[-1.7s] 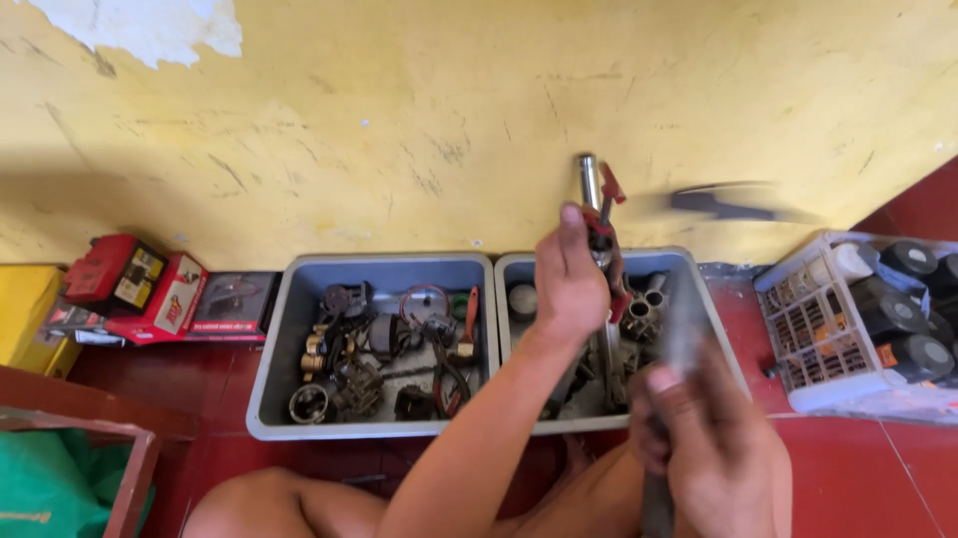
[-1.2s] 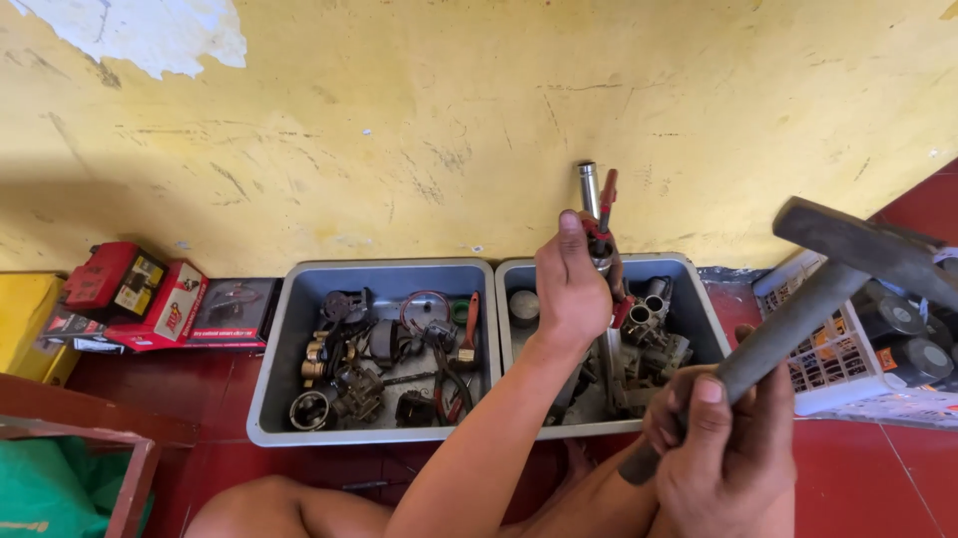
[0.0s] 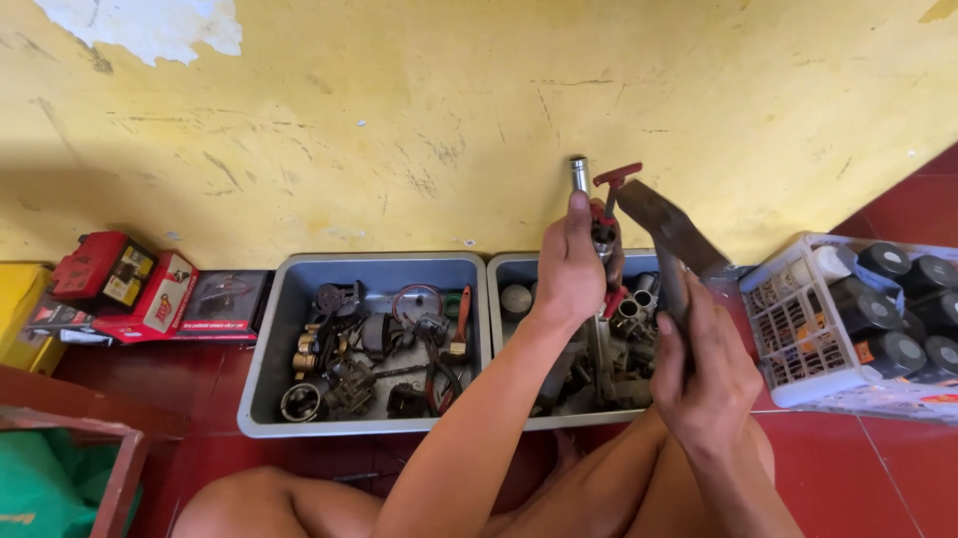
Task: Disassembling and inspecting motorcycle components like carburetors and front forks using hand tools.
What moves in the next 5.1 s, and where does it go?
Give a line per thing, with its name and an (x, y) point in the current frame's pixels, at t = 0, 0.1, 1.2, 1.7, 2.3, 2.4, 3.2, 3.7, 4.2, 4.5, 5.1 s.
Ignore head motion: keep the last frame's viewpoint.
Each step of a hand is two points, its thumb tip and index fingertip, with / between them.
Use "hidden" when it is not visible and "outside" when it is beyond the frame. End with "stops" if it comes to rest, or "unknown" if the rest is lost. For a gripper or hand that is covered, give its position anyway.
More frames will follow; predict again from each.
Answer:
hammer: (671, 269) (696, 300) (612, 238) (762, 231) (750, 245) (711, 262) (783, 276) (672, 286) (646, 281) (650, 286) (650, 276)
fork leg with red clamp tool: (605, 254) (610, 253) (611, 253) (618, 258) (607, 269) (603, 265) (589, 258) (574, 250) (583, 242) (594, 240) (593, 236)
left hand: (574, 196)/(613, 241) (578, 196)/(616, 245) (586, 210)/(606, 210) (590, 210)/(625, 227) (581, 207)/(620, 275) (578, 204)/(617, 267) (553, 198)/(602, 253) (537, 196)/(586, 243) (541, 198)/(592, 242) (552, 199)/(602, 238) (547, 197)/(608, 240)
right hand: (668, 318)/(694, 280) (679, 331)/(692, 309) (647, 296)/(648, 241) (734, 280)/(735, 230) (754, 250)/(722, 260) (708, 277)/(692, 284) (764, 282)/(742, 282) (661, 309)/(645, 297) (626, 301)/(620, 306) (636, 305)/(627, 304) (635, 295)/(626, 308)

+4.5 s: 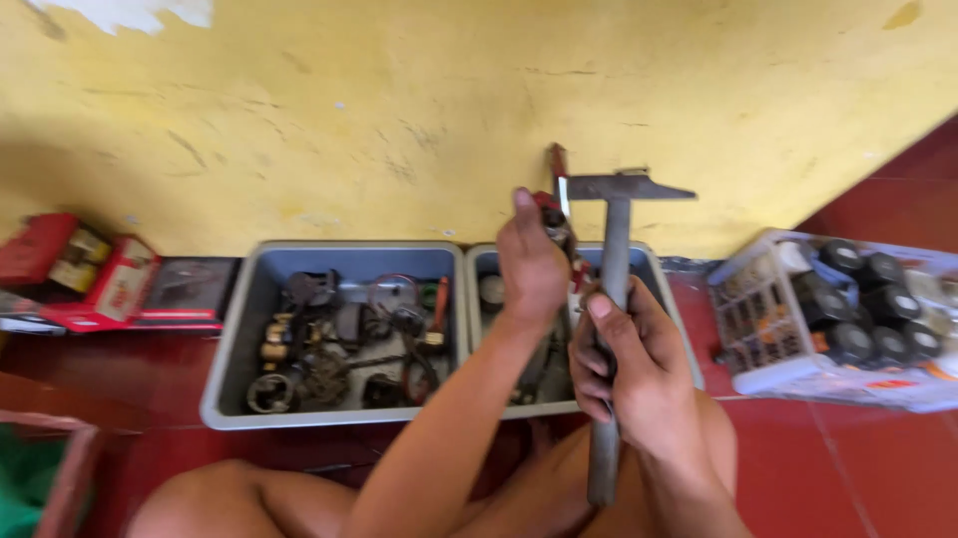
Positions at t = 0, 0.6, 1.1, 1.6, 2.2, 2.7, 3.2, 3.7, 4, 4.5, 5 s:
hammer: (614, 284) (613, 274) (645, 250) (586, 268) (588, 254) (602, 275) (595, 361) (639, 247) (747, 305) (733, 313) (668, 328)
fork leg with red clamp tool: (558, 239) (558, 235) (560, 236) (563, 245) (563, 243) (572, 256) (582, 253) (593, 262) (589, 259) (579, 274) (575, 269)
left hand: (517, 198)/(566, 238) (511, 196)/(572, 239) (518, 197)/(572, 235) (513, 192)/(550, 246) (543, 202)/(563, 212) (526, 208)/(579, 236) (538, 221)/(586, 248) (554, 214)/(587, 231) (556, 228)/(596, 243) (555, 218)/(595, 271) (545, 220)/(592, 256)
right hand: (601, 303)/(591, 303) (599, 294)/(591, 306) (604, 298)/(603, 280) (613, 268)/(625, 251) (636, 261)/(629, 222) (641, 278)/(646, 267) (631, 341)/(617, 322) (661, 260)/(664, 238) (748, 317)/(711, 324) (745, 321)/(707, 301) (673, 339)/(641, 326)

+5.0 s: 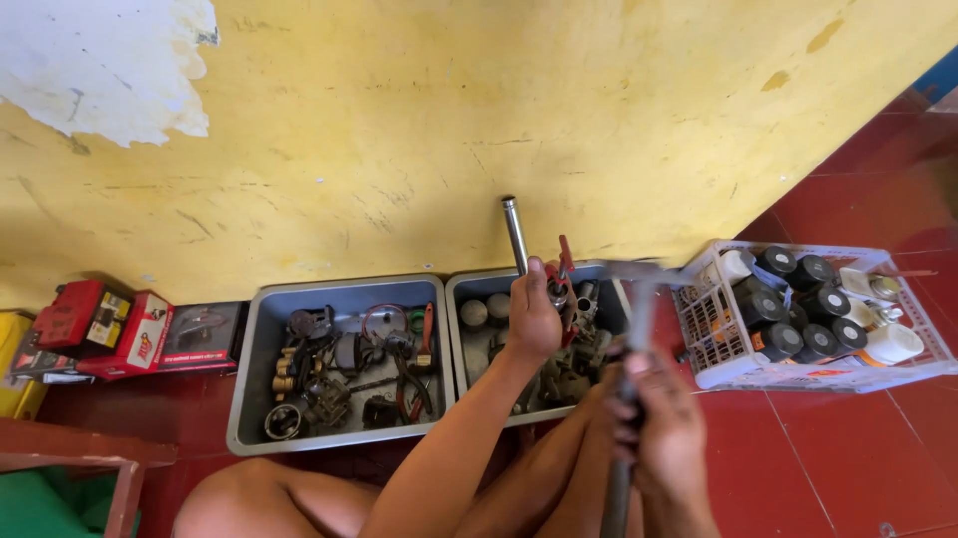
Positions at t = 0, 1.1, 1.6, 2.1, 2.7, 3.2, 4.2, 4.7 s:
hammer: (635, 351) (632, 353) (641, 341) (616, 366) (611, 383) (598, 316) (659, 320) (683, 327)
fork leg with red clamp tool: (558, 302) (566, 294) (580, 292) (576, 290) (576, 287) (575, 285) (583, 286) (588, 289)
left hand: (531, 261)/(573, 289) (537, 266)/(567, 269) (550, 266)/(585, 281) (552, 258)/(581, 290) (542, 255)/(583, 284) (545, 254)/(580, 284) (553, 249)/(588, 288) (559, 256)/(595, 290)
right hand: (639, 361)/(614, 350) (624, 347)/(607, 341) (644, 358)/(636, 307) (617, 354)/(616, 331) (622, 362)/(615, 339) (603, 335)/(605, 305) (683, 301)/(639, 313) (720, 314)/(685, 316)

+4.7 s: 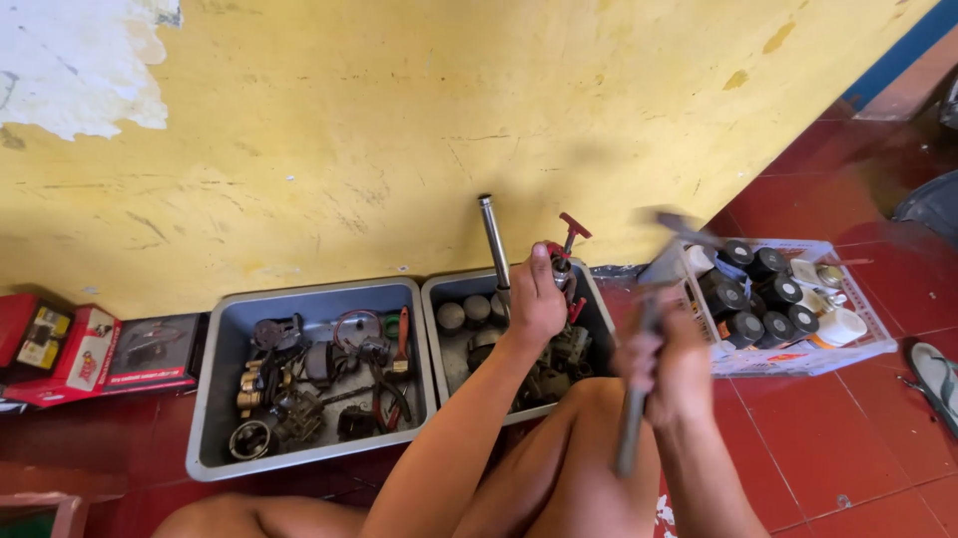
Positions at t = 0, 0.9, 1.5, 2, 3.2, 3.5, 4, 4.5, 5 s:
hammer: (653, 311) (623, 319) (651, 321) (580, 282) (613, 295) (583, 319) (526, 354) (454, 393) (388, 428)
fork leg with red clamp tool: (560, 279) (546, 275) (553, 283) (552, 282) (554, 290) (522, 303) (379, 394) (254, 373) (248, 352)
left hand: (530, 248)/(566, 280) (513, 242)/(551, 265) (527, 243)/(559, 283) (529, 242)/(557, 272) (521, 266)/(555, 285) (533, 295)/(528, 299) (346, 387)/(357, 356) (270, 352)/(252, 343) (267, 327)/(261, 332)
right hand: (686, 296)/(654, 300) (639, 306)/(611, 321) (634, 319)/(613, 313) (583, 288)/(586, 267) (612, 308)/(606, 306) (570, 312)/(570, 312) (521, 351)/(518, 338) (450, 402)/(453, 372) (418, 427)/(414, 414)

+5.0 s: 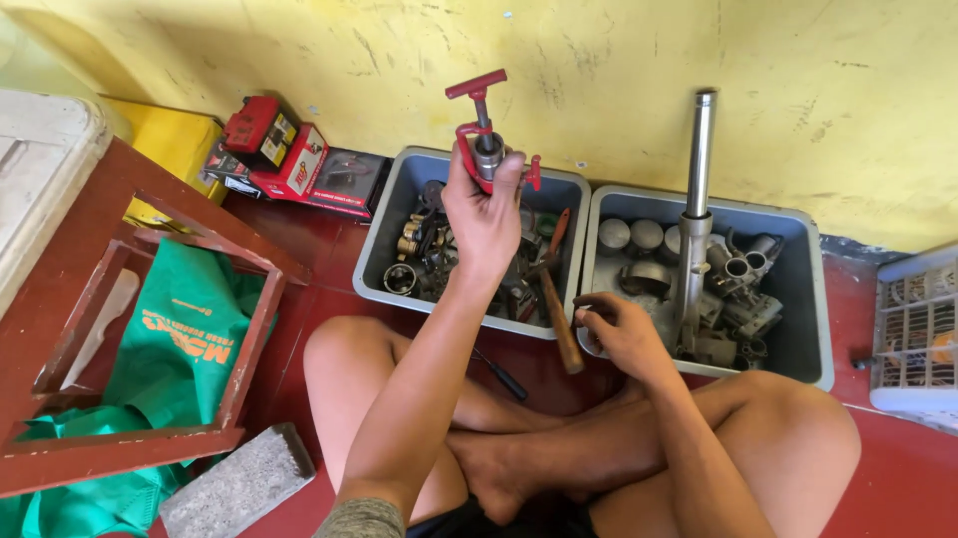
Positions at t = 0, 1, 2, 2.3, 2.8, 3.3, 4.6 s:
hammer: (554, 306) (554, 306) (707, 208) (709, 199) (672, 205) (643, 166) (526, 201)
fork leg with red clamp tool: (491, 169) (529, 105) (587, 146) (573, 127) (575, 149) (549, 141) (557, 133)
left hand: (517, 149)/(506, 154) (520, 82)/(543, 81) (587, 126)/(593, 141) (562, 114)/(580, 126) (555, 126)/(574, 141) (532, 127)/(566, 134) (549, 125)/(563, 144)
right hand: (582, 315)/(579, 303) (538, 282)/(559, 272) (646, 213)/(650, 197) (653, 217)/(654, 206) (645, 212)/(628, 213) (630, 195)/(630, 183) (556, 242)/(572, 208)

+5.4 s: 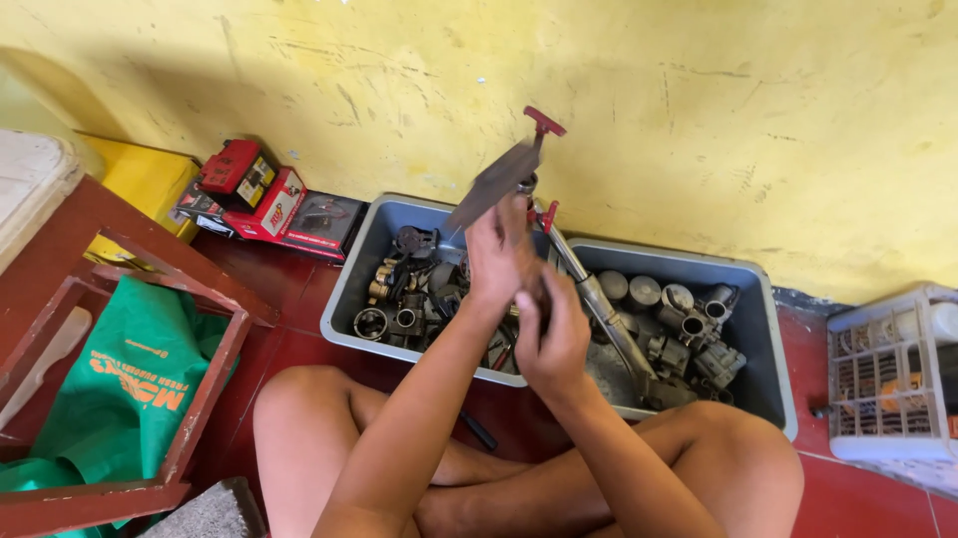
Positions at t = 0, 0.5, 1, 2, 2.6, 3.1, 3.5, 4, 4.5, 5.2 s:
hammer: (516, 232) (583, 284) (624, 222) (606, 222) (546, 279) (583, 252) (540, 288) (585, 246) (534, 292) (535, 301)
fork leg with red clamp tool: (524, 202) (517, 203) (507, 203) (472, 210) (453, 208) (442, 211) (445, 207) (435, 208) (439, 201) (466, 195)
left hand: (516, 197)/(519, 214) (510, 199)/(521, 211) (498, 197)/(513, 209) (444, 188)/(486, 201) (412, 172)/(468, 208) (395, 171)/(457, 204) (398, 168)/(458, 201) (392, 168)/(453, 197) (393, 162)/(451, 192) (426, 161)/(484, 197)
right hand: (521, 296)/(534, 265) (566, 299)/(556, 274) (586, 260)/(583, 256) (614, 254)/(595, 227) (571, 296)/(552, 269) (581, 279)/(563, 262) (565, 293)/(554, 266) (590, 282)/(578, 251) (567, 316)/(549, 299) (562, 330)/(542, 304)

